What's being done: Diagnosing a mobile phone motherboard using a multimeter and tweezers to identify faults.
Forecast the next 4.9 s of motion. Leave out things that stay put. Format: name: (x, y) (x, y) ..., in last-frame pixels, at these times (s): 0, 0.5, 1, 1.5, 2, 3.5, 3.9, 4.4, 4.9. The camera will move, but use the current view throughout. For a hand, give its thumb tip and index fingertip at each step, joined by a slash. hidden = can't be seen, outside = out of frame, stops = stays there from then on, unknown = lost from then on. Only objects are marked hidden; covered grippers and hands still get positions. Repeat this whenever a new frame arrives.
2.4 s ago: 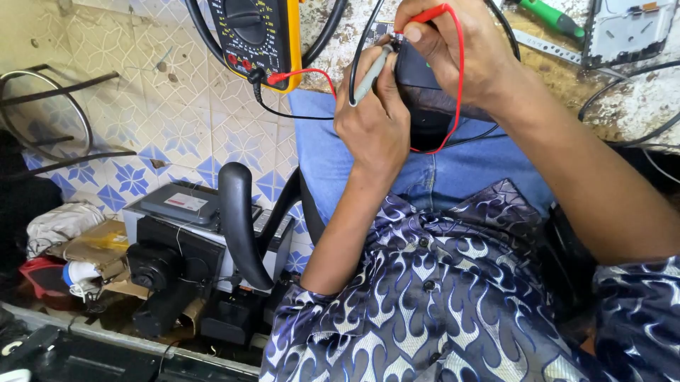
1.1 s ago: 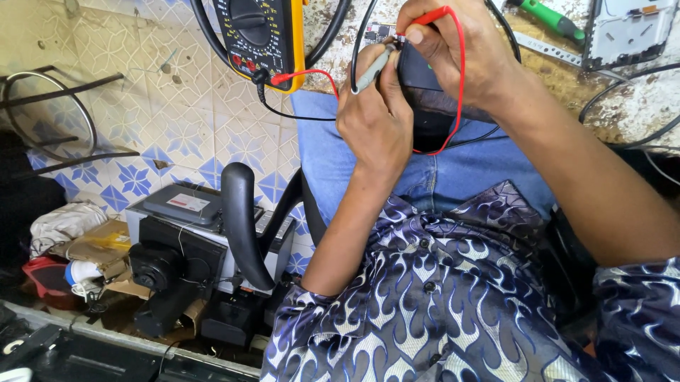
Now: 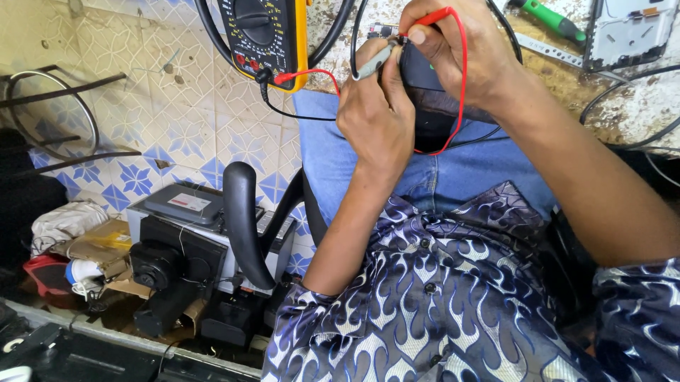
grey multimeter probe: (374, 63) (360, 55) (357, 56) (357, 51) (355, 51) (353, 58) (358, 58) (363, 55) (361, 51)
left hand: (393, 55)/(380, 42) (382, 53)/(371, 42) (382, 53)/(370, 40) (382, 51)/(371, 40) (382, 51)/(371, 40) (376, 57)/(366, 45) (377, 55)/(366, 42) (380, 51)/(368, 38) (380, 49)/(368, 36)

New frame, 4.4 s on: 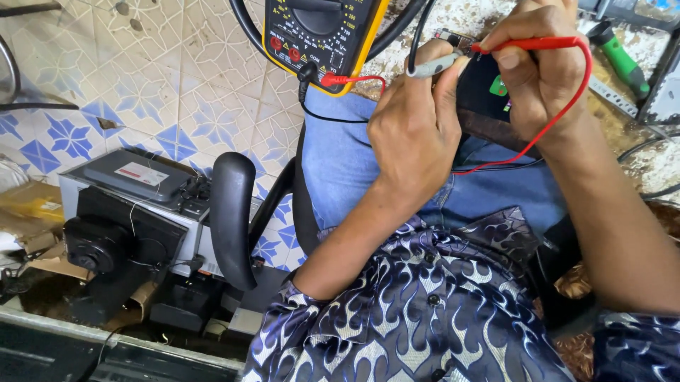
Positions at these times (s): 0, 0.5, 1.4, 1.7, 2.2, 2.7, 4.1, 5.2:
red multimeter probe: (525, 45) (524, 42) (524, 44) (532, 41) (544, 31) (543, 31) (530, 39) (528, 40)
grey multimeter probe: (435, 66) (433, 61) (444, 56) (443, 59) (436, 62) (434, 60) (447, 47) (446, 25)
left hand: (459, 67)/(446, 48) (459, 64)/(446, 45) (463, 62)/(452, 43) (463, 66)/(452, 45) (460, 66)/(449, 45) (459, 66)/(449, 45) (468, 60)/(453, 43) (461, 42)/(440, 33)
right hand: (508, 54)/(490, 40) (509, 53)/(487, 41) (510, 53)/(488, 40) (517, 52)/(491, 37) (530, 40)/(500, 31) (526, 42)/(496, 34) (513, 50)/(486, 36) (509, 49)/(485, 38)

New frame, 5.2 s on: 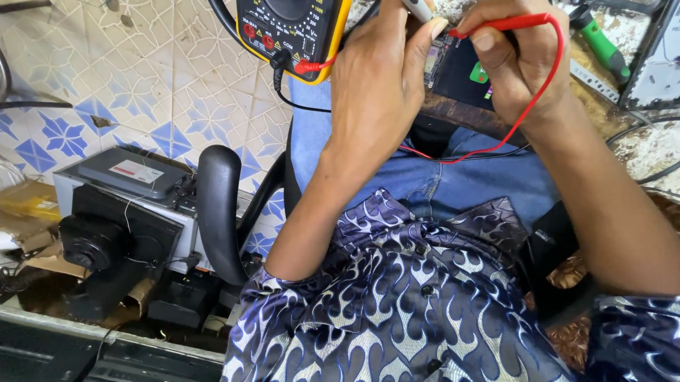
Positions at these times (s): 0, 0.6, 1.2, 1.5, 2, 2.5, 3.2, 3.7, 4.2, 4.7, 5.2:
red multimeter probe: (504, 24) (503, 23) (503, 24) (504, 25) (502, 24) (530, 16) (537, 14) (486, 37) (480, 36) (497, 35) (492, 35)
grey multimeter probe: (419, 10) (419, 10) (422, 8) (425, 10) (418, 11) (414, 17) (409, 18) (412, 17) (422, 22) stops
black phone battery with attached motherboard: (465, 73) (465, 73) (465, 73) (465, 73) (465, 73) (465, 73) (465, 73) (442, 69) (441, 75) (457, 72) (452, 73)
left hand: (434, 26)/(414, 18) (435, 25)/(413, 13) (439, 23)/(416, 12) (441, 29)/(417, 13) (437, 29)/(408, 13) (432, 35)/(404, 22) (427, 37)/(406, 29) (429, 33)/(409, 27) (431, 40)/(420, 31) stops
right hand: (484, 33)/(462, 24) (486, 33)/(463, 24) (483, 35)/(462, 23) (482, 34)/(461, 26) (486, 33)/(463, 24) (513, 21)/(482, 18) (521, 19)/(490, 11) (462, 47)/(467, 30) (465, 46)/(464, 39) (479, 36)/(475, 37) (473, 31)/(473, 38)

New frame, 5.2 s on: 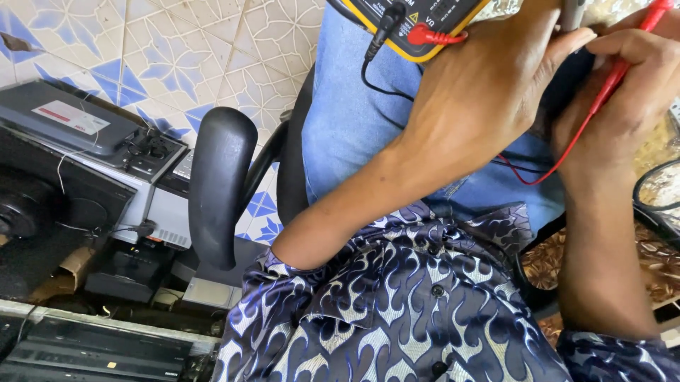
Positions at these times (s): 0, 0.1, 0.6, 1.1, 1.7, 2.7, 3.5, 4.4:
red multimeter probe: (633, 45) (638, 43) (634, 55) (635, 53) (634, 58) (641, 53) outside outside
grey multimeter probe: (572, 14) (575, 13) (576, 12) (579, 14) (572, 17) (567, 20) (557, 27) (528, 35)
black phone battery with attached motherboard: (568, 81) (571, 79) (561, 85) (564, 86) (582, 81) (587, 82) (587, 90) (608, 82)
left hand: (581, 44)/(560, 22) (583, 42)/(564, 16) (582, 42)/outside (583, 51)/(556, 4) (530, 73)/(576, 32) (568, 61)/(550, 24) (574, 63)/(550, 31) (565, 59)/(559, 35)
right hand: (610, 35)/(605, 43) (622, 37)/(607, 41) (604, 63)/(611, 43) (628, 38)/(615, 38) (538, 96)/(608, 50) (542, 71)/(615, 53) outside (674, 64)/outside

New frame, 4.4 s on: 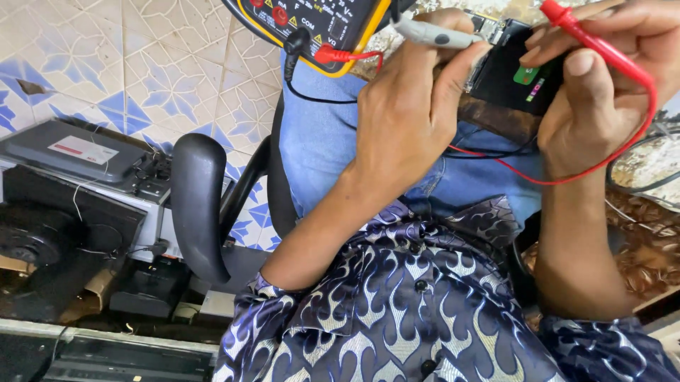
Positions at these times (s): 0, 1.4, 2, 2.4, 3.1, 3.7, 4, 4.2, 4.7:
red multimeter probe: (595, 45) (617, 39) (606, 35) (598, 39) (590, 41) (587, 42) (591, 41) (595, 43) (602, 44)
grey multimeter probe: (436, 36) (456, 22) (456, 23) (457, 24) (464, 23) (461, 22) (462, 20) (466, 23) (468, 25)
black phone battery with attached motherboard: (518, 72) (501, 63) stops
left hand: (473, 55)/(464, 33) (489, 42)/(476, 16) (487, 41)/(476, 13) (486, 41)/(476, 13) (493, 41)/(478, 10) (491, 40)/(475, 5) (491, 41)/(474, 5) (490, 43)/(480, 16) (497, 41)/(488, 23)
right hand: (582, 47)/(596, 24) (607, 49)/(588, 28) (590, 48)/(580, 23) (584, 47)/(571, 29) (574, 50)/(557, 31) (573, 53)/(554, 31) (576, 54)/(557, 30) (582, 51)/(559, 30) (585, 54)/(564, 33)

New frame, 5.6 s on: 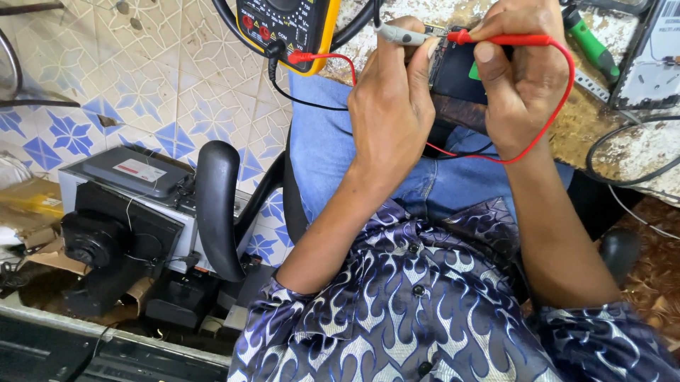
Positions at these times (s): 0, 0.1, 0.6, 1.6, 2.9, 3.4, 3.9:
red multimeter probe: (501, 39) (502, 39) (502, 39) (502, 40) (389, 225) (389, 232) (369, 250)
grey multimeter probe: (403, 36) (402, 35) (401, 36) (400, 37) (359, 232) (372, 248) hidden
opened phone frame with white label: (650, 58) (650, 58) (650, 58) (650, 58) (650, 58) (650, 58) outside
left hand: (425, 48)/(417, 31) (425, 47)/(418, 30) (425, 49)/(418, 32) (425, 48)/(418, 32) (352, 215)/(378, 218) (395, 193)/(424, 199) (393, 212)/(421, 219)
right hand: (487, 44)/(478, 35) (488, 44)/(478, 35) (489, 46)/(479, 35) (489, 44)/(478, 34) (415, 283)/(384, 265) (622, 134)/(662, 121) (637, 81)/(651, 88)

